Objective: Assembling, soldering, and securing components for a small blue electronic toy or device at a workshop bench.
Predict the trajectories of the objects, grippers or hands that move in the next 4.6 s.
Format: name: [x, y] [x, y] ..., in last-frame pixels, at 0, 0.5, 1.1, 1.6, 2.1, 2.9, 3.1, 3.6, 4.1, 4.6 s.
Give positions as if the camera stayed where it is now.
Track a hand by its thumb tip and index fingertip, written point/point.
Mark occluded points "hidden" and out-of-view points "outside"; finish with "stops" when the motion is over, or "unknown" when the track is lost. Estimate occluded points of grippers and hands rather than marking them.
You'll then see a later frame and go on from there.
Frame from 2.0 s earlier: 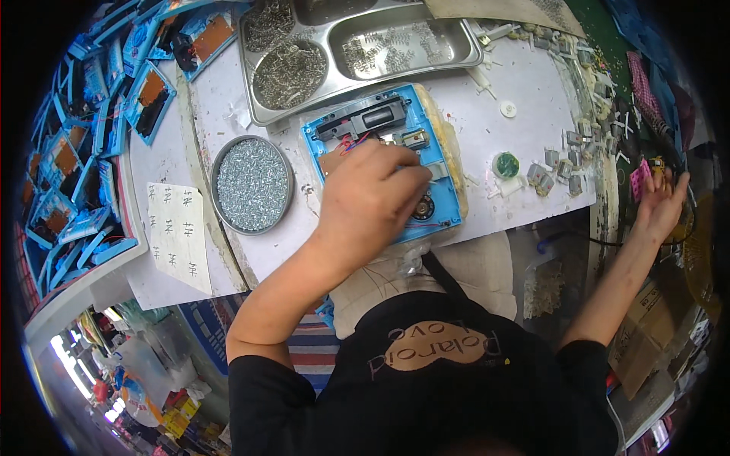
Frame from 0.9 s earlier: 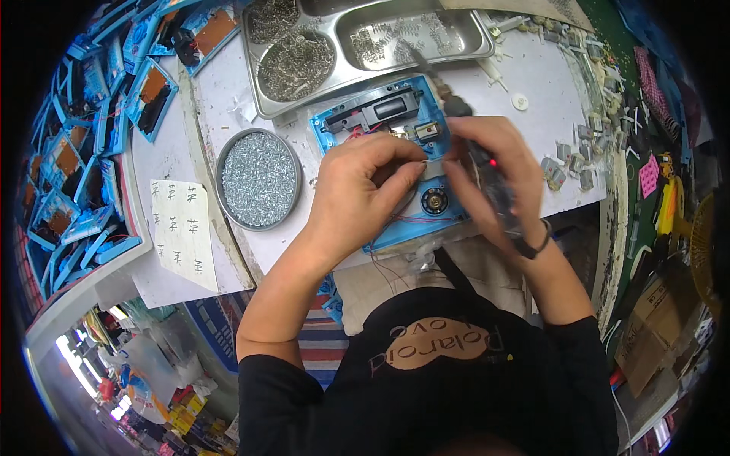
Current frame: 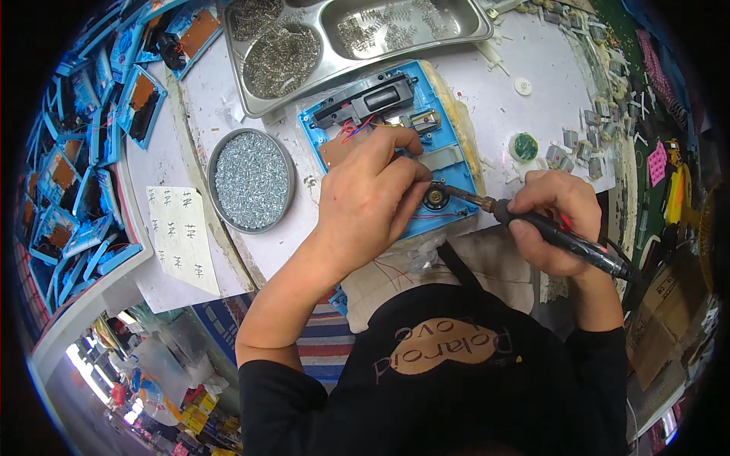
black soldering iron: [547, 229] [540, 240] [559, 230] [549, 226] [616, 229] hidden hidden hidden hidden [677, 122]
left hand: [415, 184]/[420, 175] [420, 185]/[417, 179] [419, 188]/[420, 179] [417, 196]/[422, 183] [416, 195]/[421, 183] [401, 192]/[406, 177] [393, 200]/[391, 167] [405, 176]/[406, 157] [408, 162]/[411, 133] [409, 162]/[410, 136]
right hand: [511, 227]/[517, 206] [503, 236]/[509, 219] [527, 233]/[535, 208] [514, 224]/[518, 201] [605, 225]/[614, 198] [683, 142]/[676, 127] [604, 163]/[599, 139] [432, 121]/[459, 118] [435, 118]/[456, 110] [439, 111]/[450, 110]

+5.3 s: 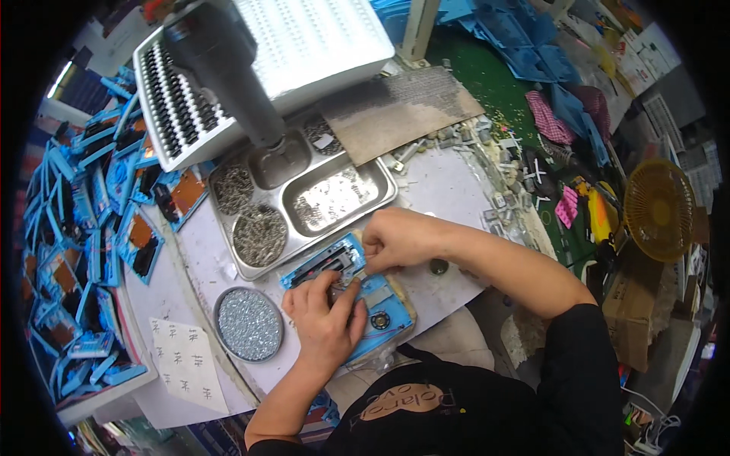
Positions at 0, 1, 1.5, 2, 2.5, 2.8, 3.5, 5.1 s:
blue plastic back cover: [567, 108] [567, 108] [567, 108] [567, 108] [487, 59] [475, 69] [295, 296] [352, 311]
left hand: [357, 305]/[356, 286] [354, 300]/[351, 280] [350, 300]/[348, 282] [360, 289]/[355, 280] [349, 268]/[339, 261] [346, 274]/[326, 261] [286, 292]/[294, 263] [257, 327]/[254, 326]
right hand: [373, 268]/[379, 264] [359, 268]/[369, 262] [372, 198]/[372, 197] [550, 37]/[551, 34] [475, 86]/[480, 71] [493, 85]/[487, 75] [372, 238]/[359, 199] [283, 304]/[279, 299]

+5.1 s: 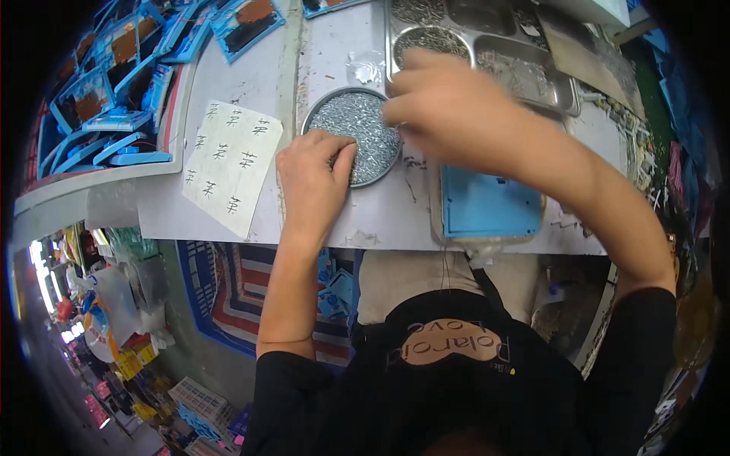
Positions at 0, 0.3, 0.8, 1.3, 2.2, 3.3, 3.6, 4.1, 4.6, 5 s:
left hand: [350, 151]/[347, 148] [337, 147]/[327, 157] [417, 130]/[405, 138] [434, 125]/[419, 129] [406, 110]/[389, 100] [336, 139]/[327, 139] [339, 149]/[330, 150] [324, 138]/[313, 149] [328, 152]/[317, 162] [340, 144]/[333, 151]
right hand: [418, 132]/[416, 125] [363, 123]/[367, 120] [527, 112]/[529, 109] [526, 109]/[522, 103] [564, 230]/[564, 216] [337, 128]/[340, 124] [347, 121]/[352, 118] [346, 85]/[350, 77] [376, 90]/[378, 80] [533, 147]/[530, 140]

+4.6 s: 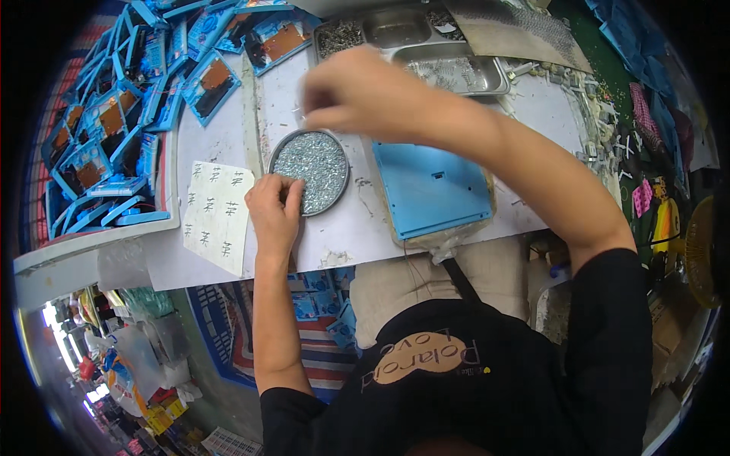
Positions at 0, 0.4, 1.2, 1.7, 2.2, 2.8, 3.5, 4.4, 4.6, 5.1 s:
gray electric screwdriver: hidden hidden hidden hidden hidden hidden hidden hidden [456, 18] [593, 154]
left hand: [300, 183]/[292, 192] [305, 174]/[300, 181] [311, 203]/[308, 207] [410, 194]/[406, 193] [412, 203]/[406, 202] [445, 199]/[439, 197] [462, 201]/[463, 192] [416, 202]/[411, 199] [408, 198]/[406, 192] [451, 213]/[449, 203]
right hand: [316, 122]/[319, 113] [468, 136]/[465, 129] [313, 150]/[319, 149] [477, 145]/[484, 140] [459, 166]/[473, 155] [452, 162]/[474, 153] [511, 175]/[526, 171] outside outside [589, 165]/[547, 126]

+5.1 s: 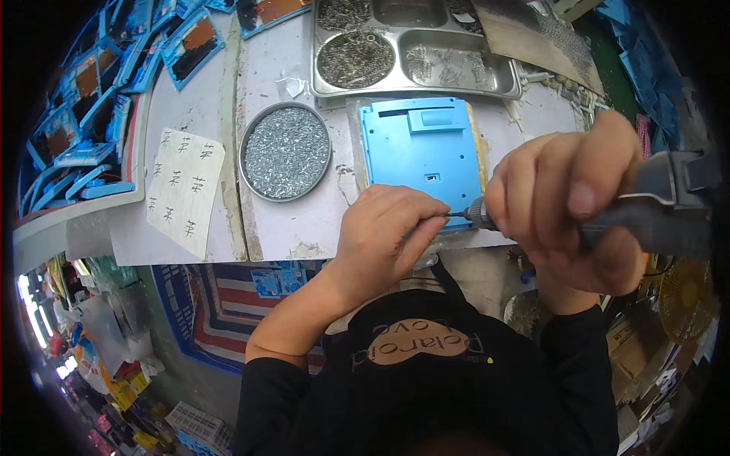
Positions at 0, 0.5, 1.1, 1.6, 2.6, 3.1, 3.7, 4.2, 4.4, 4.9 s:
gray electric screwdriver: [622, 211] [578, 161] [619, 232] [607, 215] [603, 268] [587, 241] [582, 162] [550, 47] [546, 23] [518, 111]
left hand: [437, 220]/[437, 211] [290, 159]/[281, 149] [277, 142]/[268, 146] [350, 202]/[339, 210] [421, 199]/[423, 193] [428, 199]/[425, 192] [431, 201]/[427, 194] [432, 203]/[430, 198] [433, 202]/[432, 194] [397, 193]/[398, 185]
right hand: [633, 246]/[592, 178] [582, 184]/[547, 131] [605, 258]/[597, 207] [603, 265]/[590, 199] [527, 286]/[544, 252] [489, 238]/[517, 221] [498, 153]/[518, 144] [464, 53]/[481, 65] [482, 47]/[471, 44] [526, 158]/[493, 118]

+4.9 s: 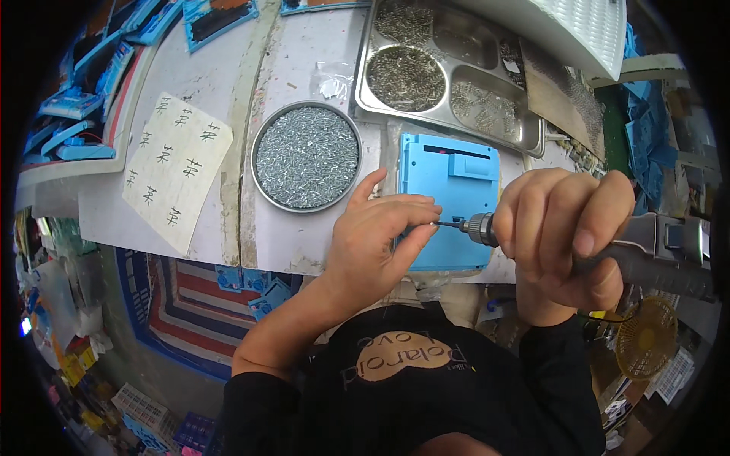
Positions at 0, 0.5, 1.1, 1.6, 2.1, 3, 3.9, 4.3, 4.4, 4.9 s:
gray electric screwdriver: [616, 249] [585, 107] [534, 85] [541, 126] [588, 275] [517, 271] [527, 347] [580, 319] [633, 303] [624, 222]
left hand: [426, 228]/[430, 222] [318, 170]/[313, 160] [324, 165]/[314, 167] [322, 168]/[315, 173] [391, 231]/[395, 220] [376, 240]/[363, 242] [400, 256]/[423, 237] [407, 249]/[429, 229] [429, 242]/[453, 217] [443, 232]/[467, 208]
right hand: [613, 285]/[594, 239] [531, 99]/[505, 89] [438, 79]/[452, 96] [438, 121]/[457, 132] [595, 315]/[564, 257] [387, 274]/[425, 250] [422, 358]/[443, 312] [526, 338]/[519, 295] [617, 305]/[606, 262] [569, 190]/[561, 188]

